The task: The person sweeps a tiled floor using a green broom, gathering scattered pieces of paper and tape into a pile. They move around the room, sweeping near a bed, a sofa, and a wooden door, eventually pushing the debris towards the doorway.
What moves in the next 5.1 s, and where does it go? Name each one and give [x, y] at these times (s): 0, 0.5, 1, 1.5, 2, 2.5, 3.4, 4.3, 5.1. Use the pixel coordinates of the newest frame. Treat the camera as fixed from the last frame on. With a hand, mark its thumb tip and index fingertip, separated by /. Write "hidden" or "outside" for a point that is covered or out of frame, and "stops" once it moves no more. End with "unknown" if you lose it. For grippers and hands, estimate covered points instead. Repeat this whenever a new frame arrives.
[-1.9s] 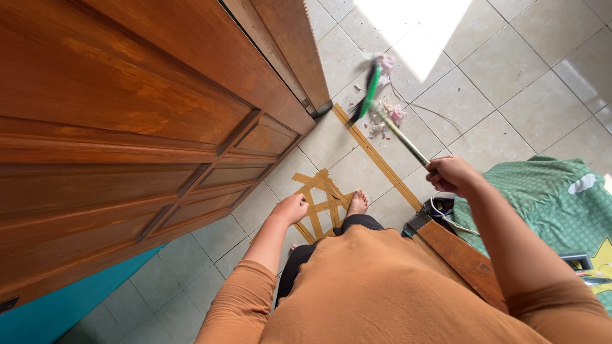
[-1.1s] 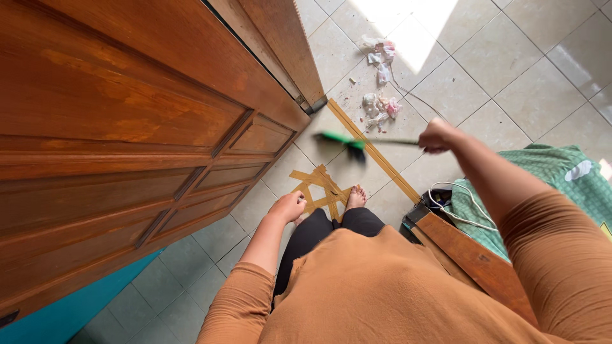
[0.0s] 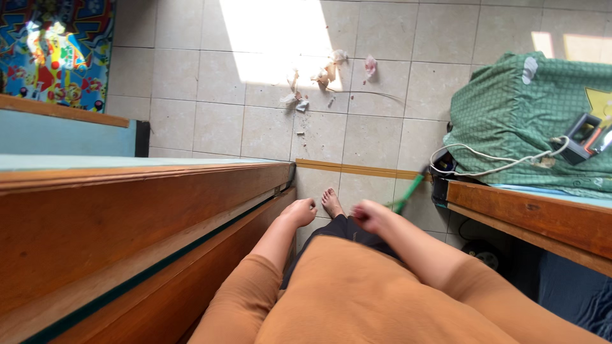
green broom: [406, 196] [334, 134] [470, 102] [349, 90] [518, 10] [374, 86] outside outside outside
crumpled pink paper: [370, 65] [370, 65] [370, 65] [370, 65] [370, 65] [329, 56] [215, 168] stops
pile of white paper scraps: [312, 84] [322, 76] [330, 59] [344, 40] [347, 31] [339, 25] [199, 109] stops
left hand: [315, 209]/[313, 206] [314, 188]/[311, 183] [331, 162]/[328, 159] [354, 132]/[350, 130] [364, 120]/[358, 119] [362, 113]/[355, 113] [317, 45]/[313, 50] outside outside
right hand: [353, 208]/[361, 207] [370, 186]/[381, 186] [446, 150]/[450, 145] [373, 127]/[381, 123] [489, 74]/[490, 77] [372, 147]/[371, 147] [395, 32]/[396, 32] outside outside

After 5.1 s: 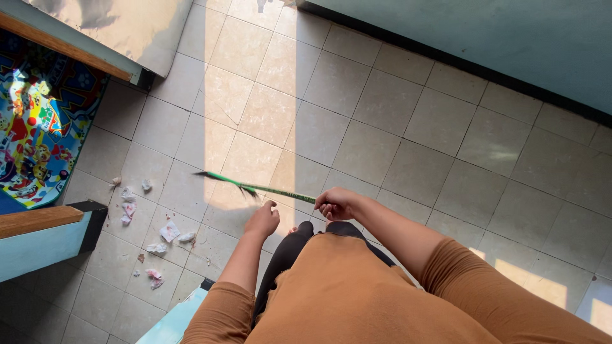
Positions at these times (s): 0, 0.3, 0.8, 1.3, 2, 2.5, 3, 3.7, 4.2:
green broom: [268, 190] [370, 98] [361, 88] [181, 135] [281, 8] [147, 89] outside [86, 166] [84, 77]
pile of white paper scraps: [153, 222] [153, 222] [153, 222] [153, 222] [153, 222] [153, 222] [153, 222] [84, 200] [69, 212]
left hand: [275, 212]/[273, 205] [274, 201]/[271, 194] [253, 176]/[253, 173] [212, 161]/[210, 156] [204, 130]/[201, 129] [204, 131]/[195, 135] [181, 117]/[172, 118] [132, 161]/[123, 170] [153, 186]/[147, 197]
right hand: [317, 204]/[323, 203] [380, 159]/[384, 161] [353, 140]/[353, 139] [235, 123]/[240, 120] [275, 63]/[272, 58] [195, 62]/[198, 54] outside [121, 140]/[122, 132] [127, 95]/[123, 91]

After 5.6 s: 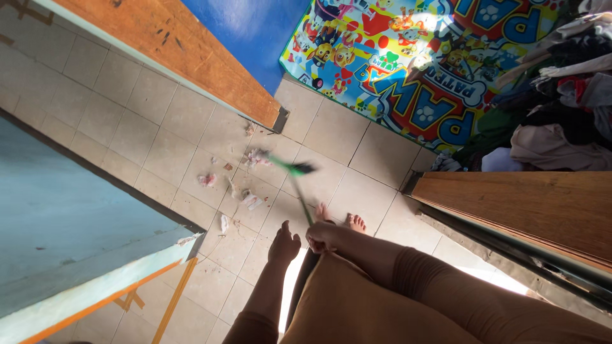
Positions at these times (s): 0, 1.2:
green broom: [298, 191] [453, 8]
left hand: [296, 236]/[285, 222] [369, 23]/[369, 22]
right hand: [309, 240]/[320, 227] [451, 66]/[449, 71]

